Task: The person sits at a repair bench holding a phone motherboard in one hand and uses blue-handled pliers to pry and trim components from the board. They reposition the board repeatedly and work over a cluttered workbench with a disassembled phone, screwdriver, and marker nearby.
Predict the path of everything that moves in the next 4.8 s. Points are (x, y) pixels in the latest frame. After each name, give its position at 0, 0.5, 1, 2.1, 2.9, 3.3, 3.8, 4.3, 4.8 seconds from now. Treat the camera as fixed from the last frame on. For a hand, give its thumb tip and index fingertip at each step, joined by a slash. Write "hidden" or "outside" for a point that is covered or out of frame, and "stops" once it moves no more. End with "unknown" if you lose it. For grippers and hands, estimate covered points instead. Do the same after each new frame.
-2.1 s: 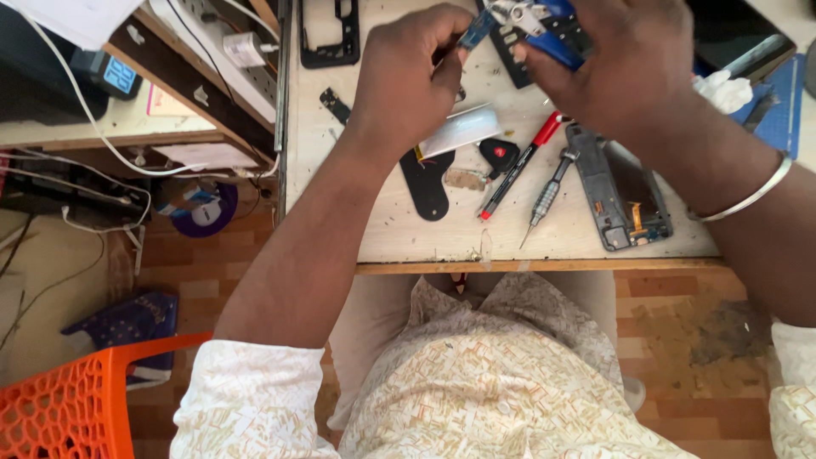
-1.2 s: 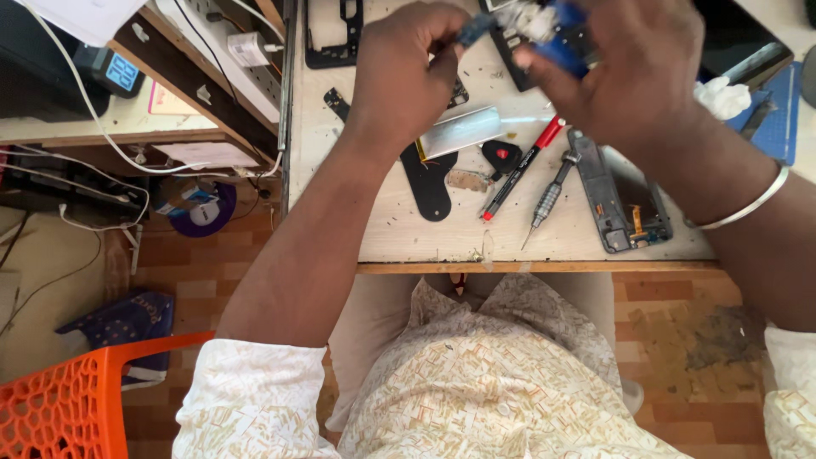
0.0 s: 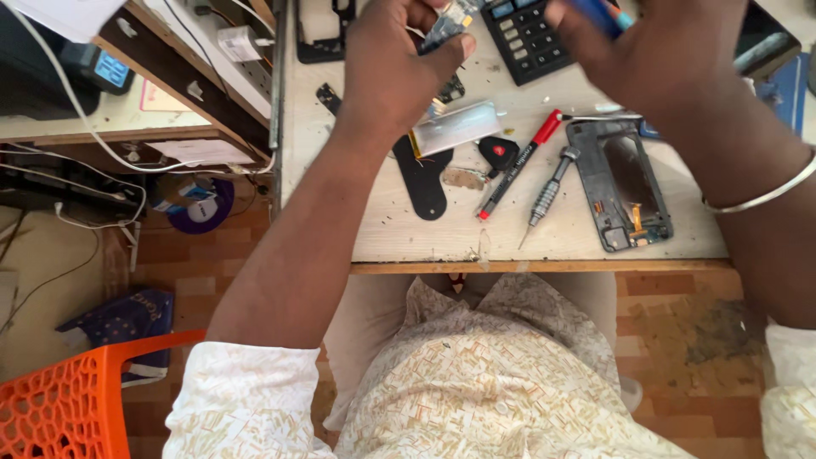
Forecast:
blue phone circuit board: (444, 27) (456, 30) (455, 22) (460, 56) (455, 67) (457, 67) (455, 68) (463, 31) (464, 28)
blue-handled cutting pliers: (594, 13) (552, 28) (540, 36) (539, 39) (539, 40) (548, 41) (545, 39) (542, 45) (542, 46)
left hand: (466, 41)/(438, 11) (481, 42)/(474, 37) (463, 32)/(475, 25) (467, 44)/(462, 36) (469, 41)/(461, 40) (472, 37)/(459, 45) (472, 30)/(461, 39) (465, 35)/(465, 42) (461, 42)/(471, 35)
right hand: (588, 34)/(611, 4) (550, 61)/outside (544, 59)/(568, 10) (541, 67)/(564, 7) (551, 70)/(562, 21) (560, 70)/(569, 22) (558, 75)/(566, 21) (556, 72)/(558, 11) (554, 71)/(558, 9)

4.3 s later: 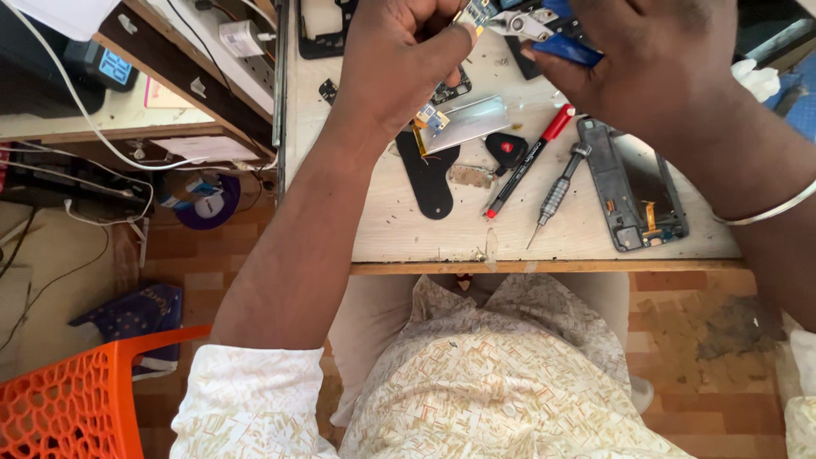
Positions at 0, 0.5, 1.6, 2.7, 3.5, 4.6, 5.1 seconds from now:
blue phone circuit board: (469, 22) (470, 19) (468, 24) (471, 26) (463, 18) (472, 38) (468, 42)
blue-handled cutting pliers: (552, 36) (551, 37) (551, 41) (548, 45) (548, 38) (566, 17) (571, 13)
left hand: (471, 26)/(471, 33) (467, 33)/(477, 26) (469, 34)/(474, 32) (467, 41)/(470, 40) (460, 31)/(460, 28) (468, 54)/(469, 41) (465, 54)/(466, 43)
right hand: (566, 63)/outside (564, 63)/outside (567, 62)/(572, 1) (563, 68)/(567, 5) (568, 65)/outside (582, 42)/outside unknown

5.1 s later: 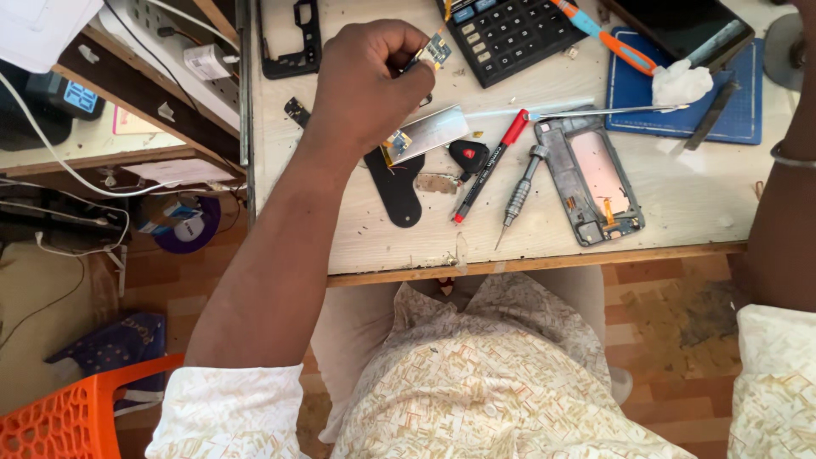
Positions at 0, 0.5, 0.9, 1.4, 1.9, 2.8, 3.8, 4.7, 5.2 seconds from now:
blue-handled cutting pliers: (523, 23) (528, 19) (543, 21) (509, 50) (505, 57) (500, 61) hidden hidden (503, 52)
left hand: (428, 66)/(428, 56) (423, 59)/(426, 52) (429, 59)/(431, 47) (435, 60)/(435, 49) (441, 63)/(443, 51) stops

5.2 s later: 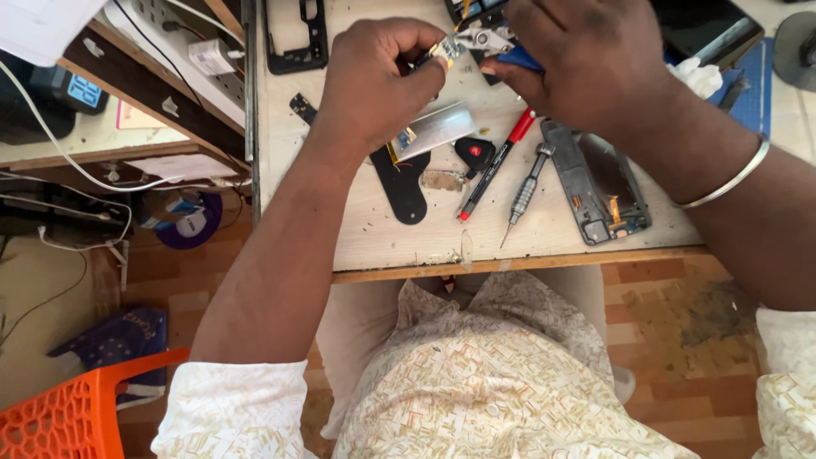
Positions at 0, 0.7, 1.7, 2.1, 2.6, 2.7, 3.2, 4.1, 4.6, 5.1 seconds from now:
blue-handled cutting pliers: (510, 48) (510, 50) (508, 50) (508, 54) (510, 57) (506, 55) (500, 60) (498, 66) hidden hidden
left hand: (445, 60)/(449, 47) (445, 61)/(448, 49) (448, 68)/(454, 53) (451, 68)/(457, 51) (446, 74)/(451, 58) (449, 72)/(452, 47) (447, 76)/(452, 57) (432, 81)/(439, 67) (441, 76)/(445, 58) (437, 79)/(439, 54)
right hand: (506, 73)/(522, 20) (505, 69)/(512, 7) (506, 71)/(519, 25) (504, 72)/(515, 25) (503, 77)/(515, 27) (497, 79)/(511, 25) (495, 81)/(500, 28) (490, 86)/(504, 37) unknown

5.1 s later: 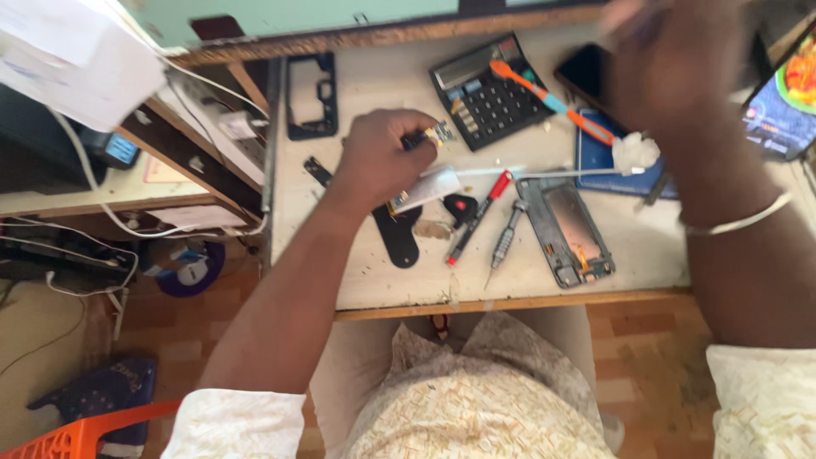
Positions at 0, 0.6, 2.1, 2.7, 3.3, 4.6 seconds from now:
blue phone circuit board: (436, 134) (437, 129) (421, 115) (416, 129) (428, 126) (415, 118)
blue-handled cutting pliers: hidden (505, 122) (479, 154) (484, 120) (475, 131) (473, 134)
left hand: (430, 145)/(432, 125) (437, 138)/(437, 118) (451, 129)/(438, 123) (413, 99)/(429, 114) (424, 121)/(443, 118) (422, 121)/(422, 109)
right hand: (623, 29)/outside (482, 132)/(492, 83) (475, 171)/(470, 104) (487, 156)/(499, 94) (488, 159)/(492, 96) (485, 164)/(489, 101)

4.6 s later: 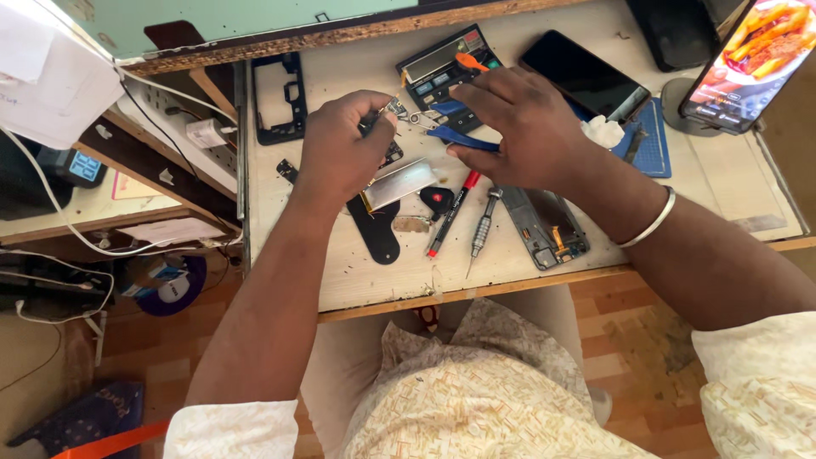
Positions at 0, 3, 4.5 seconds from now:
blue-handled cutting pliers: (445, 126) (514, 54) (455, 122)
left hand: (393, 117)/(393, 105) (390, 122)/(393, 113) (408, 127)/(410, 111)
right hand: (459, 155)/(457, 92) (482, 94)/(510, 59) (465, 143)/(462, 92)

